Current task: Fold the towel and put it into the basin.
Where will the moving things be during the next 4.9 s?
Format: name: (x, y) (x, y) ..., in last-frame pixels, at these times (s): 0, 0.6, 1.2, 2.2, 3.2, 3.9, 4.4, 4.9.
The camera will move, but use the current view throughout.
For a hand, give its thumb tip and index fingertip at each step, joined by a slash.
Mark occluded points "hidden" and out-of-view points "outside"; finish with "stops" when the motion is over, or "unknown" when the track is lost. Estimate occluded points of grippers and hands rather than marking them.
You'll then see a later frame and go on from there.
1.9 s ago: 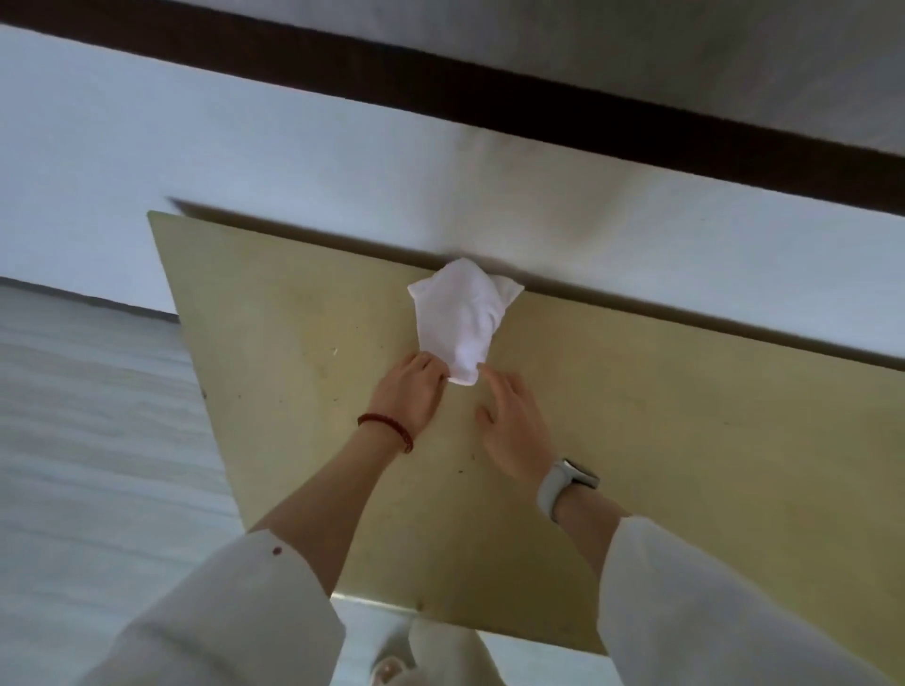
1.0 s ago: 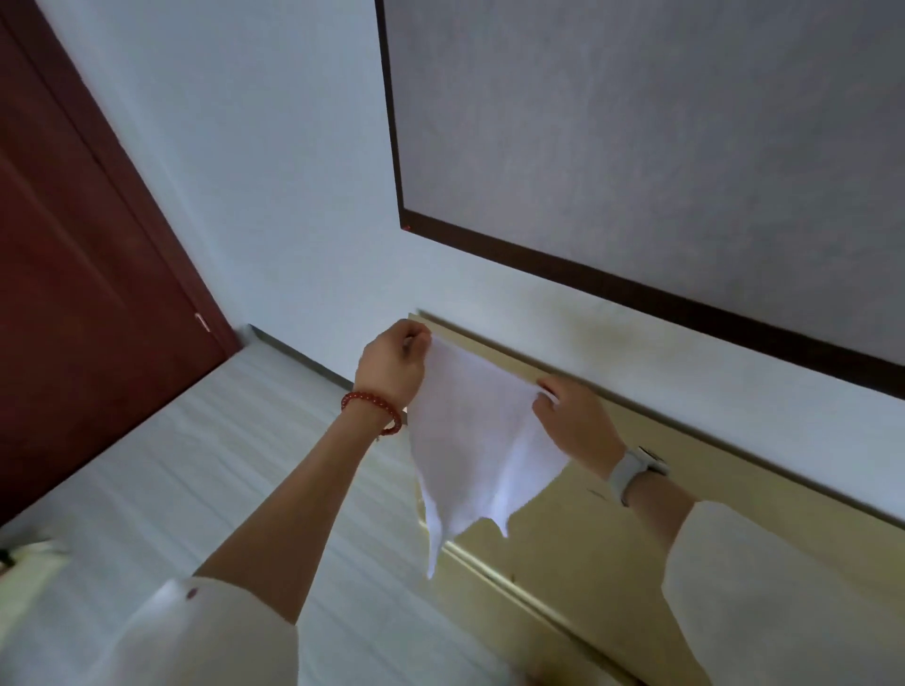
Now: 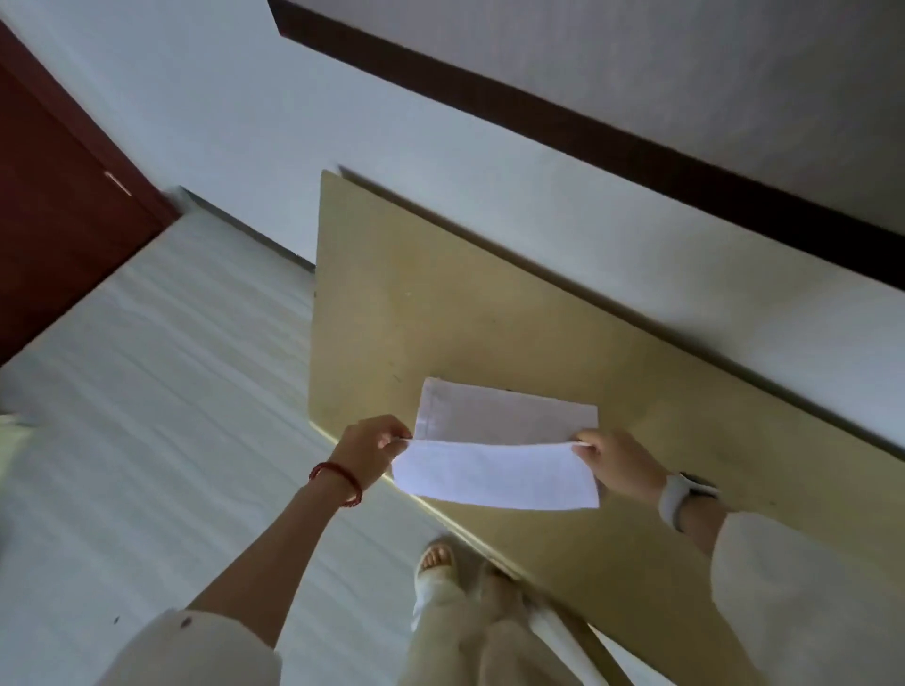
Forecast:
white towel: (498, 450) (513, 442) (516, 445) (514, 444) (492, 444) stops
left hand: (400, 440)/(404, 437) (446, 382)/(448, 380) (449, 375)/(451, 373) (471, 415)/(470, 388) (462, 414)/(464, 392) (498, 400)/(511, 402) (504, 399)/(504, 397) (494, 410)/(508, 409)
right hand: (578, 445)/(579, 455) (605, 425)/(604, 436) (607, 428)/(604, 431) (580, 468)/(586, 440) (524, 409)/(527, 416) (537, 430)/(536, 437) (541, 430)/(539, 437) (545, 425)/(541, 432)

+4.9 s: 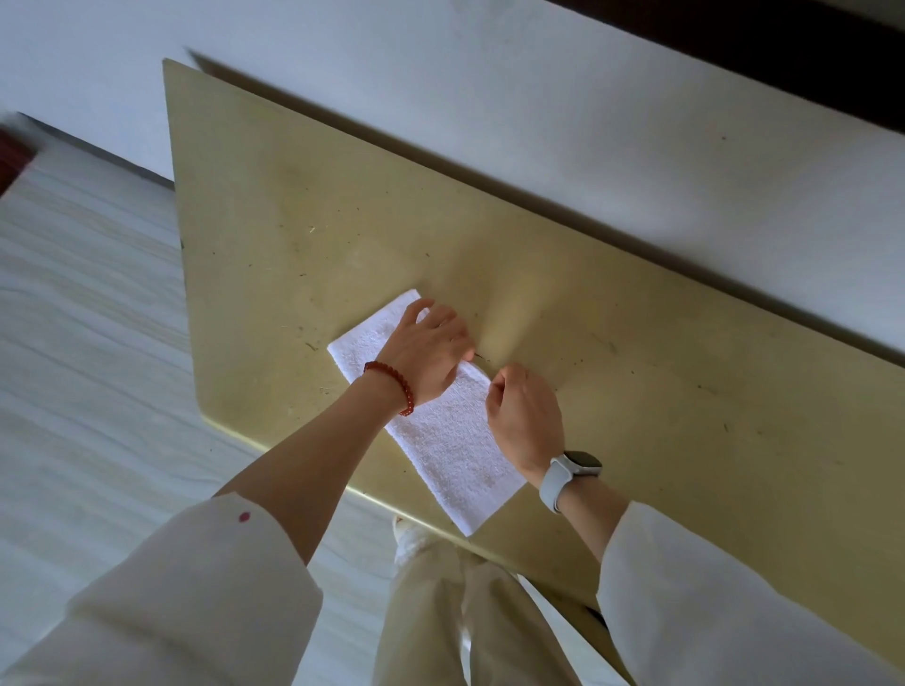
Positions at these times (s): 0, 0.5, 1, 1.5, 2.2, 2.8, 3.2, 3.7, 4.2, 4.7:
white towel: (438, 416) (442, 414) (442, 408) (444, 410) (439, 400) (422, 382) (434, 392) stops
left hand: (438, 369)/(455, 366) (451, 354)/(454, 354) (356, 344)/(336, 316) (351, 344)/(325, 336) (341, 340)/(340, 328) (382, 420)/(403, 417) (401, 473)/(425, 462) (416, 462)/(432, 448) (370, 405)/(368, 387) (337, 398)/(346, 388)
right hand: (502, 379)/(497, 388) (499, 388)/(493, 378) (469, 355)/(460, 331) (427, 300)/(423, 300) (412, 285)/(399, 284) (491, 363)/(478, 357) (512, 399)/(499, 397) (521, 399)/(492, 382) (420, 406)/(406, 361) (418, 408)/(401, 364)

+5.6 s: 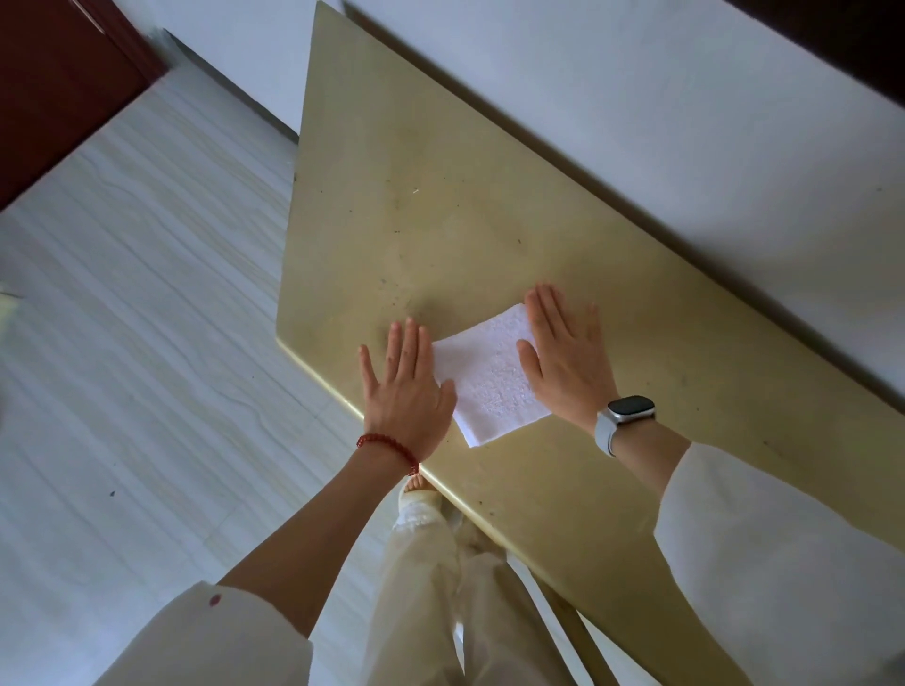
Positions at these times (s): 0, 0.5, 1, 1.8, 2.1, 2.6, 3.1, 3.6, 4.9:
white towel: (491, 373) (490, 378) (504, 384) outside hidden hidden hidden hidden outside
left hand: (448, 377)/(418, 329) (446, 404)/(441, 365) (456, 361)/(427, 327) outside unknown
right hand: (522, 339)/(533, 297) (521, 380)/(514, 347) (517, 329)/(517, 311) outside unknown

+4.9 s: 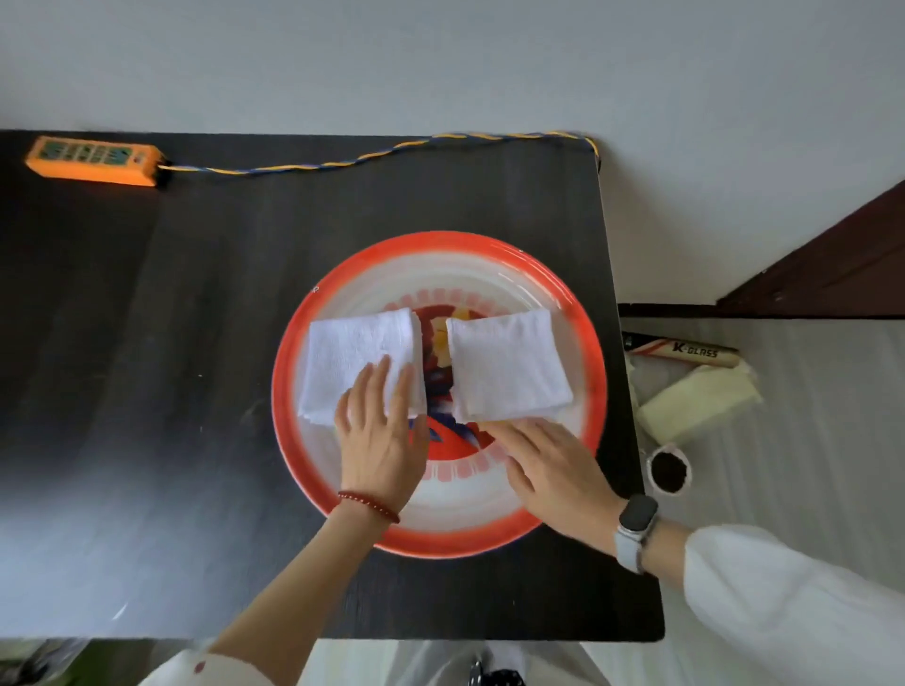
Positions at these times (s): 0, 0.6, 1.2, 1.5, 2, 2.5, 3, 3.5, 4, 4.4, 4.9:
white towel: (358, 365) (361, 362) (365, 362) (368, 367) (381, 360) (377, 359) (380, 358) (380, 359) (380, 358) (379, 351) (376, 324)
stack of folded white towels: (368, 389) (367, 386) (373, 385) (374, 388) (387, 383) (385, 380) (385, 378) (388, 381) (387, 383) (385, 374) (383, 347)
stack of folded white towels: (506, 365) (503, 355) (496, 348) (506, 348) (493, 349) (484, 353) (484, 351) (482, 349) (488, 348) (486, 342) (481, 318)
left hand: (420, 415)/(404, 369) (398, 422)/(398, 361) (328, 363)/(301, 355) (314, 343)/(322, 354) (329, 334)/(346, 347) (403, 337)/(389, 297) (424, 353)/(414, 310) (365, 347)/(339, 327) (360, 381)/(348, 403) (374, 364)/(376, 395) (377, 343)/(371, 371)
right hand: (504, 449)/(485, 423) (508, 395)/(503, 387) (511, 371)/(491, 395) (565, 310)/(556, 331) (541, 311)/(518, 339) (489, 334)/(477, 298) (443, 354)/(445, 322) (513, 317)/(516, 282) (539, 368)/(525, 376) (528, 360)/(504, 363) (517, 332)/(507, 350)

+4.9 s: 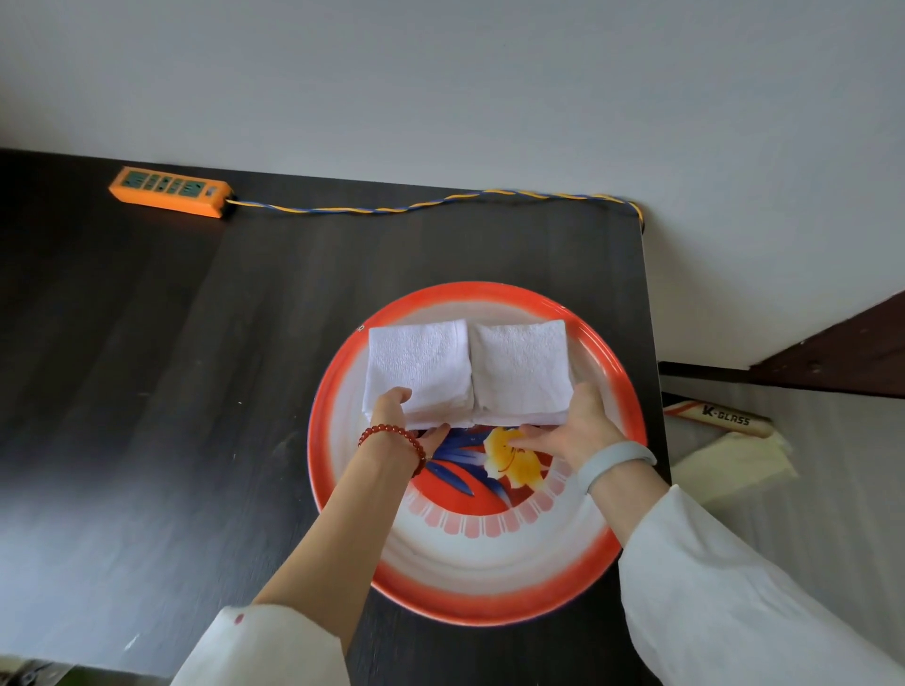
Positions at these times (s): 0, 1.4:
left hand: (420, 389)/(407, 415) (454, 391)/(446, 357)
right hand: (558, 391)/(545, 406) (501, 393)/(497, 356)

